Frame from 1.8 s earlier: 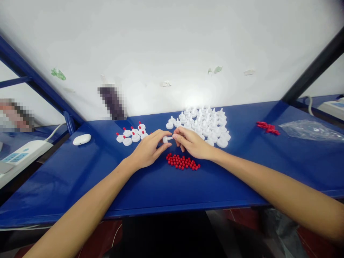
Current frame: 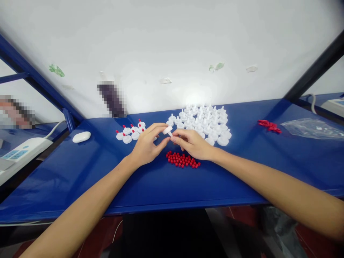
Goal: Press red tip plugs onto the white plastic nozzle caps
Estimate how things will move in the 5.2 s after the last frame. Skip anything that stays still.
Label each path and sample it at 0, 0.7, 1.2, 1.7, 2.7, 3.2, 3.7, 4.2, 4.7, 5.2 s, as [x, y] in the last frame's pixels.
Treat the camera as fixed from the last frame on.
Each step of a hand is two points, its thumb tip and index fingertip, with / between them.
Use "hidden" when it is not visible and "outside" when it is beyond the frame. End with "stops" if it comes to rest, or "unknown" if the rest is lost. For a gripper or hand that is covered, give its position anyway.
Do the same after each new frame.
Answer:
white nozzle cap: [168, 130] [165, 134] [169, 137] [166, 135] [152, 137] hidden hidden hidden [150, 137] [150, 137]
red tip plug: [171, 138] [170, 142] [172, 145] [166, 144] hidden hidden hidden hidden [150, 131] [150, 131]
white nozzle cap: hidden hidden hidden hidden [178, 142] [166, 140] [157, 132] [163, 135] [166, 139] [168, 135]
left hand: [169, 139]/[170, 132] [170, 143]/[167, 136] [173, 145]/[169, 139] [167, 145]/[169, 133] [153, 140]/[152, 140] [170, 146]/[171, 135] [162, 132]/[159, 133] [168, 137]/[165, 136] [170, 143]/[170, 140] [172, 149]/[174, 143]
right hand: [171, 138]/[173, 143] [176, 142]/[170, 130] [170, 150]/[169, 138] [177, 141]/[169, 132] [180, 137]/[176, 139] [172, 139]/[171, 139] [170, 150]/[169, 151] [171, 134]/[171, 139] [171, 131]/[170, 135] [168, 145]/[169, 134]

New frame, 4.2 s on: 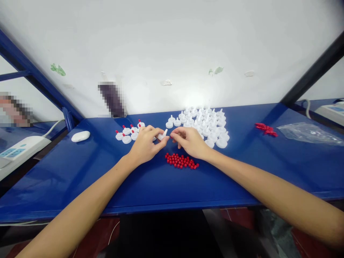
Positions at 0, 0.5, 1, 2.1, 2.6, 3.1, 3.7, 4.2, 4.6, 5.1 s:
white nozzle cap: [162, 136] [166, 140] [167, 136] [171, 135] [171, 136] [162, 134] [158, 141] [153, 132] stops
red tip plug: [171, 135] [170, 134] hidden [171, 145] [171, 145] [162, 139] [157, 135] [152, 128] stops
white nozzle cap: hidden hidden hidden hidden hidden hidden [187, 133] [177, 140] [174, 139] [160, 135]
left hand: [168, 138]/[165, 137] [170, 144]/[170, 141] [172, 150]/[174, 144] [173, 148]/[174, 132] [173, 147]/[175, 132] [165, 142]/[167, 131] [156, 137]/[158, 138] [151, 133]/[148, 135] [159, 136]/[159, 130] [165, 138]/[166, 129]
right hand: [171, 135]/[170, 139] [171, 132]/[170, 136] [168, 145]/[168, 135] [170, 151]/[172, 137] [170, 151]/[173, 138] [182, 137]/[176, 125] [189, 130]/[187, 132] [180, 137]/[174, 137] [178, 136]/[174, 137] [174, 145]/[173, 143]

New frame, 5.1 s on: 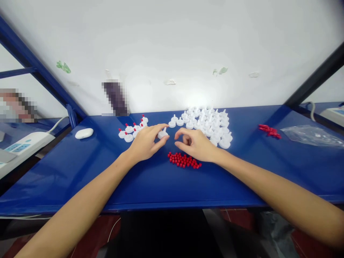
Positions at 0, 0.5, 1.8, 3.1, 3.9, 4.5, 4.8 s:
white nozzle cap: [163, 134] [165, 136] [168, 137] [172, 137] [172, 136] [173, 136] [171, 133]
red tip plug: hidden hidden [173, 134] [173, 145] [173, 145] [173, 145] [171, 141]
left hand: [168, 137]/[169, 128] [169, 139]/[171, 130] [172, 140]/[176, 135] [175, 148]/[176, 134] [173, 147]/[178, 133] [173, 148]/[179, 135] [171, 144]/[177, 130]
right hand: [177, 144]/[176, 143] [170, 151]/[170, 154] [174, 136]/[172, 137] [171, 153]/[167, 132] [171, 151]/[169, 132] [171, 151]/[172, 133] [174, 145]/[168, 126]

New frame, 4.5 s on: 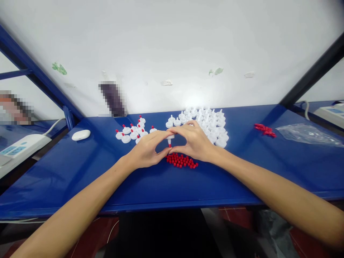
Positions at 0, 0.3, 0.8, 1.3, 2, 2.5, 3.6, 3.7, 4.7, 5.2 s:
white nozzle cap: [170, 137] [168, 134] [161, 144] [156, 140] [152, 134] hidden hidden hidden hidden hidden
red tip plug: [170, 145] [168, 142] [162, 137] [157, 133] hidden hidden hidden hidden hidden hidden
white nozzle cap: hidden hidden hidden [176, 138] [177, 142] [164, 145] [163, 138] [164, 138] [165, 138] [165, 134]
red tip plug: hidden hidden hidden hidden hidden hidden [171, 135] [171, 136] [168, 139] [167, 142]
left hand: [170, 148]/[176, 136] [169, 145]/[173, 131] [166, 142]/[165, 143] [156, 136]/[161, 133] [151, 135]/[157, 132] [167, 147]/[171, 141] [167, 143]/[167, 136] [168, 144]/[167, 138] [168, 145]/[172, 139] [169, 147]/[172, 142]
right hand: [169, 152]/[169, 134] [171, 146]/[165, 127] [178, 139]/[175, 129] [180, 138]/[171, 137] [177, 138]/[177, 142] [171, 145]/[170, 143] [175, 138]/[169, 137] [175, 138]/[170, 138] [173, 142]/[167, 143] [171, 143]/[170, 132]

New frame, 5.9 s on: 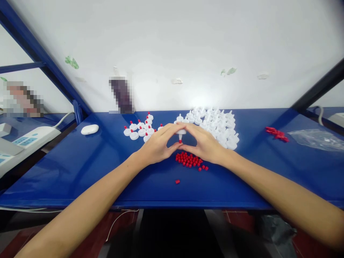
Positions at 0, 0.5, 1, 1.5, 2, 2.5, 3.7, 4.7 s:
white nozzle cap: [181, 133] [180, 133] [182, 133] [183, 135] [184, 136] hidden [147, 138] [147, 138]
red tip plug: [180, 141] [181, 141] [181, 140] [182, 143] [183, 144] [173, 134] hidden hidden
white nozzle cap: [178, 123] [178, 123] [178, 123] [178, 123] [178, 123] [178, 123] [179, 121] [184, 130]
red tip plug: [177, 181] [177, 181] [177, 181] [177, 181] [177, 181] [177, 181] hidden [190, 131]
left hand: [180, 143]/[187, 128] [181, 144]/[181, 130] [181, 142]/[185, 131] [181, 143]/[186, 132] [182, 146]/[186, 134] [173, 137]/[175, 135] [176, 124]/[178, 116] [184, 131]/[181, 133]
right hand: [179, 147]/[174, 127] [181, 147]/[175, 125] [180, 145]/[182, 133] [179, 149]/[185, 136] [181, 149]/[187, 139] [180, 167]/[179, 160] [187, 136]/[187, 138] [192, 129]/[188, 139]

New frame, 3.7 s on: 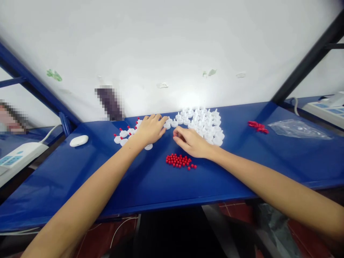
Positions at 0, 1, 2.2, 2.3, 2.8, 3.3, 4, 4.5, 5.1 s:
white nozzle cap: [167, 125] [170, 134] [166, 138] [167, 136] [170, 132] [170, 132] [173, 134] [173, 133] hidden
red tip plug: hidden [174, 135] [171, 138] [171, 138] [171, 139] [171, 140] [174, 141] [173, 141] [167, 139]
left hand: [165, 128]/[167, 120] [171, 134]/[168, 136] [174, 139]/[173, 136] [175, 141]/[173, 136] [174, 142]/[177, 132] [172, 141]/[174, 126] [174, 142]/[175, 130] [174, 142]/[177, 130] [169, 139]/[169, 140]
right hand: [175, 138]/[176, 141] [177, 132]/[175, 141] [171, 135]/[168, 134] [171, 137]/[168, 132] [171, 142]/[171, 130] [172, 145]/[169, 129] [174, 143]/[174, 134] [173, 143]/[173, 134] [175, 136]/[170, 126]

